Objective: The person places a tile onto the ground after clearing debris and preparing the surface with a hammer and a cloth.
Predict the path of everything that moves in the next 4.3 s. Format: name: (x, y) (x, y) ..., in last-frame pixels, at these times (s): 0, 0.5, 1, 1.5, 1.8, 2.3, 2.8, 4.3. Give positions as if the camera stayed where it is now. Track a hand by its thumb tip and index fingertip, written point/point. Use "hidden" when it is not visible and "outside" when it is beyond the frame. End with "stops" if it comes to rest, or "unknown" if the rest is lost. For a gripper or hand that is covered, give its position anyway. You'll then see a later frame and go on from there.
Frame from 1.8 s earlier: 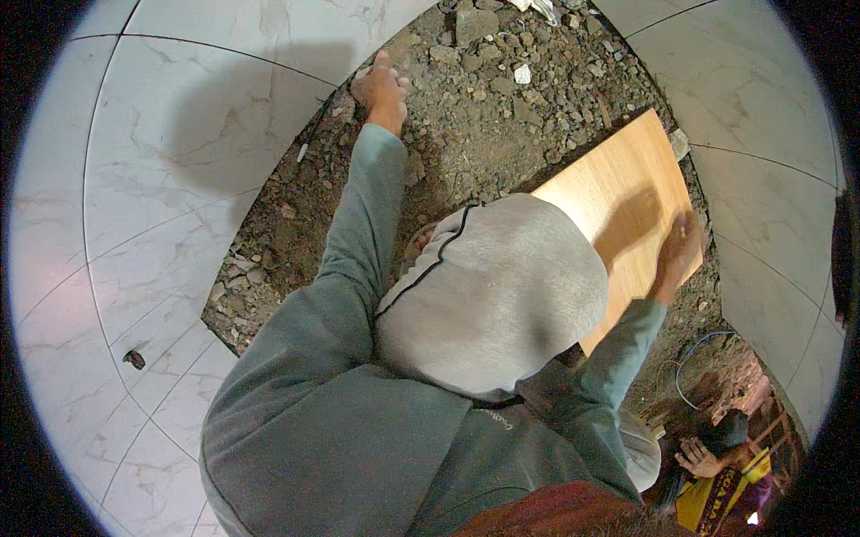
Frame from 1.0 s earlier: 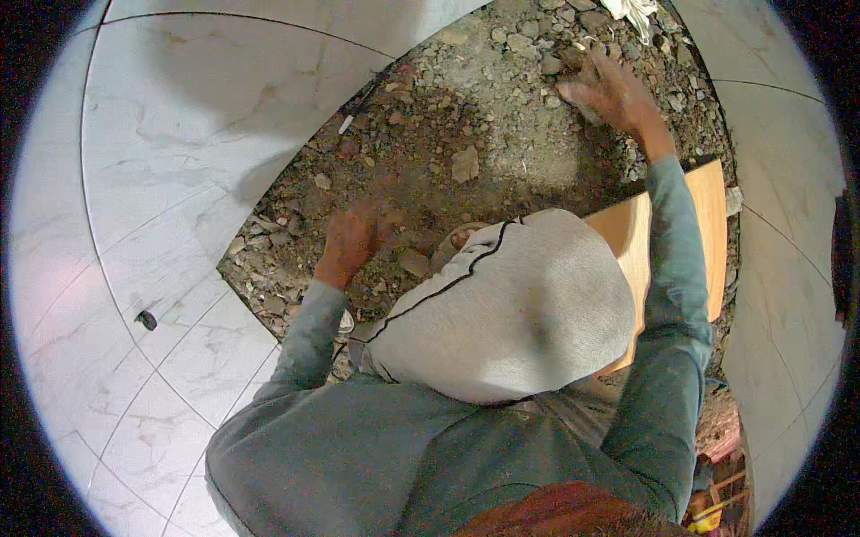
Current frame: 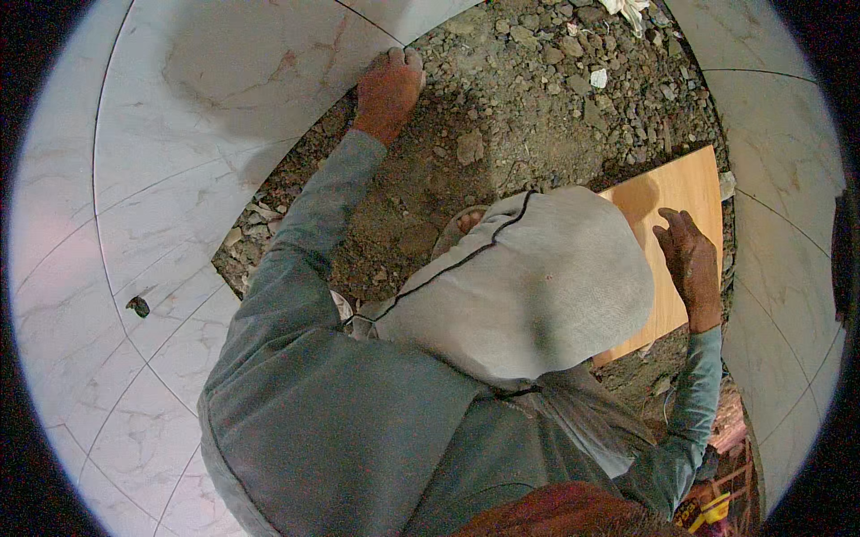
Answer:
wood-pattern square tile: (658, 244) (658, 244) (658, 244) (658, 244) (658, 244) (647, 246) (643, 243) (600, 73)
black marker with white cap: (366, 99) (359, 103) (352, 107) (348, 98) (348, 98) (433, 134) (493, 166) (488, 179)
left hand: (423, 70)/(406, 64) (429, 125)/(425, 105) (450, 113)/(442, 86) (398, 161)/(397, 137) (398, 109)/(383, 83) (396, 137)/(397, 120) (486, 196)/(489, 182) (467, 27)/(468, 31)
right hand: (664, 233)/(667, 218) (651, 261)/(656, 247) (564, 159)/(565, 139) (444, 83)/(452, 55) (444, 170)/(443, 154) (697, 289)/(698, 291) (675, 304)/(677, 302) (681, 152)/(681, 158)

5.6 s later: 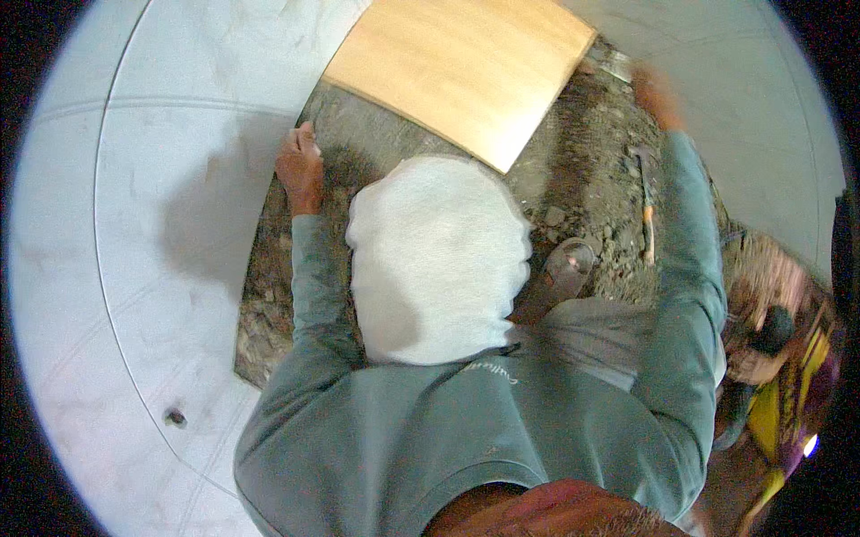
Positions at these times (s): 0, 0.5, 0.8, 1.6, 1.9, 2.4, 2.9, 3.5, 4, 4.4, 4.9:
black marker with white cap: (418, 186) (418, 186) (418, 186) (590, 66) (624, 153) (635, 192) (651, 221) (688, 331) (661, 154) (599, 66) (683, 198)
hammer with orange handle: (646, 204) (646, 204) (646, 204) (646, 204) (646, 204) (650, 189) (679, 216) (696, 240) (713, 267) (727, 296) hidden
small white tile fragment: (617, 64) (617, 64) (617, 64) (617, 64) (617, 64) (617, 64) (617, 64) (617, 64) (617, 64) (652, 126) (679, 197)
left hand: (312, 132)/(311, 138) (320, 223)/(318, 221) (388, 197)/(378, 199) (576, 51)/(565, 31) (740, 77)/(724, 44) unknown
right hand: (624, 83)/(628, 75) (725, 209)/(726, 196) (707, 213)/(705, 195) (628, 119)/(603, 66) (682, 122)/(668, 96) (633, 206)/(644, 201) (650, 228)/(657, 233) (685, 319)/(688, 319) (659, 164)/(669, 153) (599, 75)/(609, 57) (678, 200)/(685, 201)

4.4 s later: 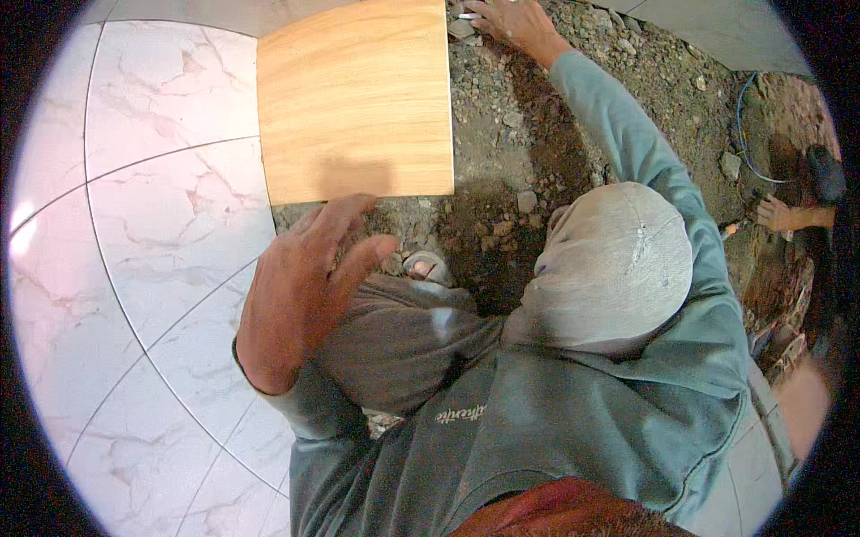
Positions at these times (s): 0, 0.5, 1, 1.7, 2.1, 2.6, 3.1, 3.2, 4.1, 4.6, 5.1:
black marker with white cap: (472, 16) (664, 77) (691, 128) (533, 23) (449, 38) (449, 31) (451, 33) (450, 31) (452, 26) (447, 20) (535, 111)
small white tile fragment: (573, 34) (652, 86) stops
left hand: (382, 245)/(362, 207) (388, 284)/(365, 221) (379, 293)/(355, 237) (423, 291)/(392, 235) (386, 292)/(358, 234) (375, 297)/(351, 231) (375, 298)/(348, 237) (372, 300)/(348, 237) (376, 299)/(348, 238) (382, 294)/(353, 239) (397, 287)/(368, 227)
right hand: (480, 23)/outside (660, 83)/(668, 78) (701, 148)/(708, 144) (514, 21)/(517, 14) (440, 34)/(438, 22) (440, 26)/(434, 14) (441, 27)/(436, 15) (441, 26)/(436, 15) (440, 24)/(438, 13) (439, 19)/(436, 6) (521, 123)/(517, 101)

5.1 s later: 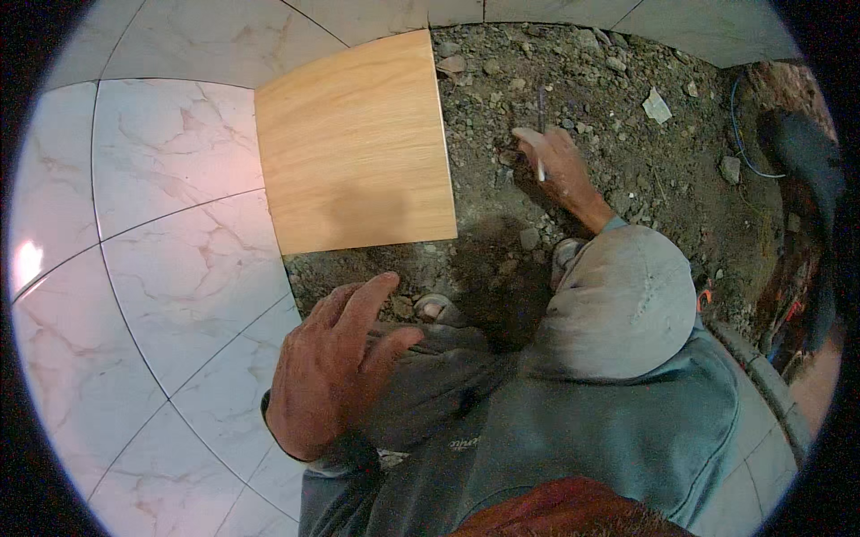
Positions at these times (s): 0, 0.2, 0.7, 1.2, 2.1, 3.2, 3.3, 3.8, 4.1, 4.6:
black marker with white cap: (540, 141) (588, 207) (591, 246) (627, 351) outside (630, 523) (600, 530) (745, 506) hidden hidden
left hand: (414, 336)/(383, 278) (406, 320)/(376, 273) (411, 332)/(391, 307) (524, 370)/(523, 356) (222, 474)/(223, 453) unknown
right hand: (528, 154)/(522, 132) (563, 218)/(560, 199) (574, 245)/(576, 228) (531, 227)/(531, 209) outside (644, 518)/(612, 512) (606, 532)/(586, 525) (737, 518)/(724, 528) (765, 429)/(760, 417) (788, 361)/(785, 354)

